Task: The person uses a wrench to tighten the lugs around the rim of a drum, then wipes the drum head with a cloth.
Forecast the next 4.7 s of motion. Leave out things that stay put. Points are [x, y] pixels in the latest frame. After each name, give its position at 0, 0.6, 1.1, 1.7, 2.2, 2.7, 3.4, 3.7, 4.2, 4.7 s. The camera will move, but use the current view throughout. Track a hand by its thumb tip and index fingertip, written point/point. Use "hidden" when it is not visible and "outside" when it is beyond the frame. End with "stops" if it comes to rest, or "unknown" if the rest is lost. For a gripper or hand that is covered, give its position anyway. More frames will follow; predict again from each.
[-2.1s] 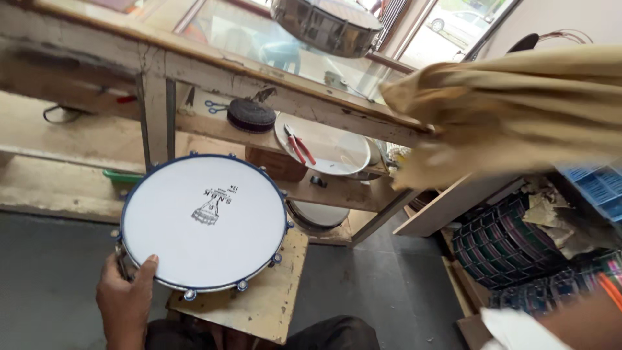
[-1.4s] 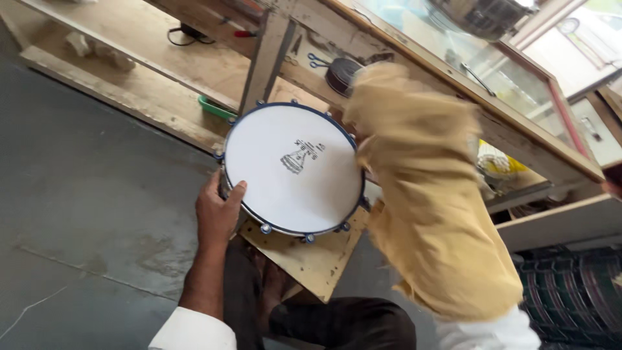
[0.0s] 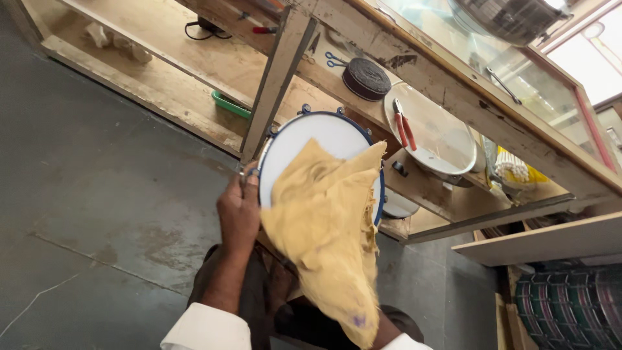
white drum with blue rim: [321, 180] [321, 193] [321, 180] [323, 191] [320, 194] [322, 206] [331, 213] [329, 201] [325, 190] [331, 193]
tan cloth: [326, 228] [428, 238] [316, 197] [331, 273] [342, 190] [345, 216] [317, 165] [357, 180] [306, 265] [304, 226]
small steel wrench: hidden [254, 184] [263, 190] [255, 193] [250, 190] [252, 193] [263, 194] [257, 189] [247, 186] [247, 188]
left hand: [253, 179]/[256, 167] [267, 179]/[258, 165] [272, 183]/[263, 166] [271, 187]/[261, 176] [266, 186]/[256, 173] [271, 191]/[266, 175] [281, 191]/[272, 175] [279, 187]/[271, 174] [273, 181]/[264, 167] [269, 183]/[269, 178]
right hand: [302, 249]/[304, 220] [353, 253]/[363, 226] [323, 158]/[336, 134] [346, 251]/[351, 232] [444, 170]/[436, 151] [384, 226]/[385, 208] [320, 147]/[323, 124] [372, 175]/[374, 159] [338, 234]/[352, 215] [288, 198]/[290, 170]

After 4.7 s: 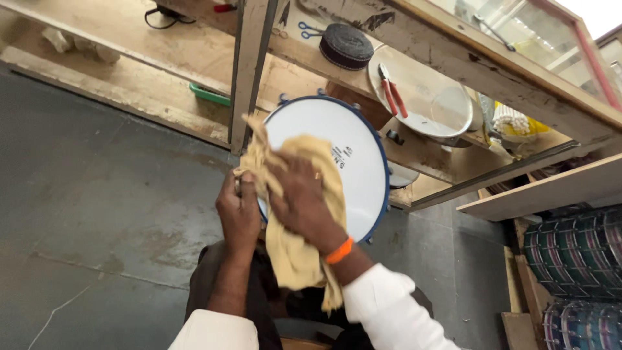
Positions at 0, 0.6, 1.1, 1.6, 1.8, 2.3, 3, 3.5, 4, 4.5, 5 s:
white drum with blue rim: [321, 175] [319, 181] [318, 180] [319, 180] [315, 181] [314, 177] [303, 165] [339, 172] [331, 175] stops
tan cloth: [296, 214] [337, 259] [359, 186] [372, 133] [378, 199] [378, 248] [594, 85] stops
small steel wrench: [233, 183] [234, 185] [241, 182] [239, 181] [234, 184] [231, 182] [227, 183] [219, 175] [298, 233] [413, 237] [410, 227]
left hand: [255, 175]/[254, 169] [254, 175]/[246, 167] [256, 180]/[249, 168] [260, 171]/[252, 161] [259, 172]/[249, 166] [255, 173]/[243, 173] [248, 180]/[233, 178] [230, 172]/[223, 171] [313, 226]/[328, 208] [222, 224]/[203, 231] [256, 227]/[243, 231]
right hand: [276, 187]/[274, 158] [341, 263]/[325, 259] [332, 217]/[325, 196] [365, 145]/[360, 123] [369, 215]/[370, 189] [385, 213]/[374, 200] [500, 154]/[495, 145] [364, 241]/[356, 230] [306, 278]/[301, 254] [415, 236]/[402, 235] [412, 230]/[399, 229]

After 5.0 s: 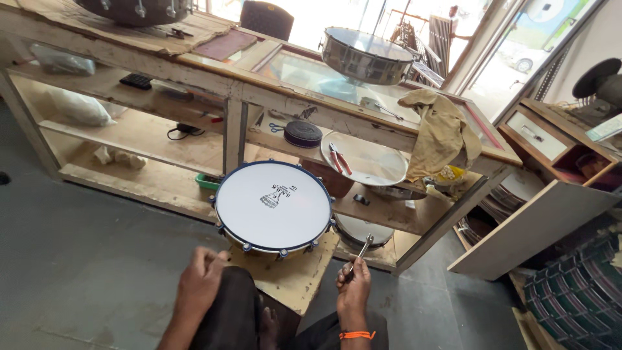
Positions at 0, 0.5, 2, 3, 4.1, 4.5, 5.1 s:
white drum with blue rim: [273, 206] [260, 210] [269, 211] stops
small steel wrench: [359, 257] [361, 262] [344, 268] [334, 253] [345, 253] [331, 258] [335, 276]
left hand: [223, 254]/[215, 262] [298, 259]/[286, 234] [282, 271]/[274, 258] [294, 266]/[281, 257] [292, 269]/[278, 261] [293, 266]/[281, 258] [291, 263]/[284, 255]
right hand: [360, 259]/[351, 260] [363, 261]/[352, 259] [350, 270]/[343, 279] [334, 260]/[327, 267] [350, 251]/[347, 261] [333, 262]/[323, 268] [340, 278]/[333, 288]

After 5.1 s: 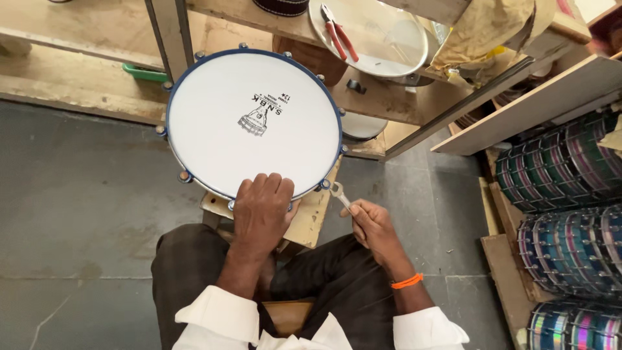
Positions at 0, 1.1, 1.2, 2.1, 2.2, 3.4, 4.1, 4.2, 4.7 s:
white drum with blue rim: [254, 126] [246, 143] [248, 131] [250, 127] [250, 127] [248, 122] stops
small steel wrench: [346, 202] [334, 193] [363, 179] [345, 187] [345, 186] [340, 197] [328, 182] [326, 183] [322, 176]
left hand: [296, 199]/[287, 193] [302, 211]/[297, 202] [293, 215]/[286, 197] [289, 209]/[270, 200] [288, 209]/[270, 199] [282, 197]/[268, 189] [289, 191]/[277, 182] [293, 186]/[283, 179] [300, 184]/[291, 176]
right hand: [353, 205]/[344, 216] [340, 201]/[326, 205] [364, 192]/[348, 195] [350, 186]/[345, 200] [349, 184]/[344, 198] [350, 198]/[341, 210] [334, 185]/[329, 199] [325, 187]/[316, 199] [323, 181]/[310, 188]

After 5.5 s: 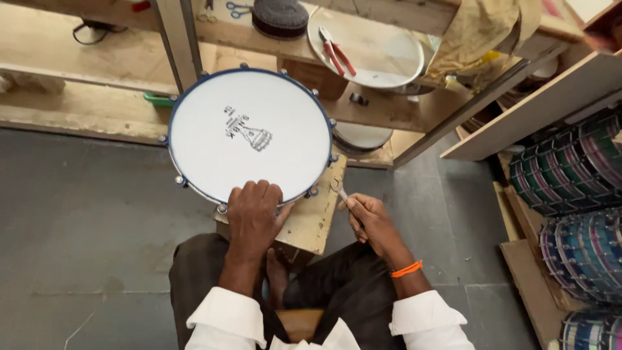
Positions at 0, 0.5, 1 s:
small steel wrench: [344, 197] [333, 202] [329, 209]
right hand: [352, 198]/[341, 209] [338, 198]/[338, 213] [335, 209]/[335, 222]

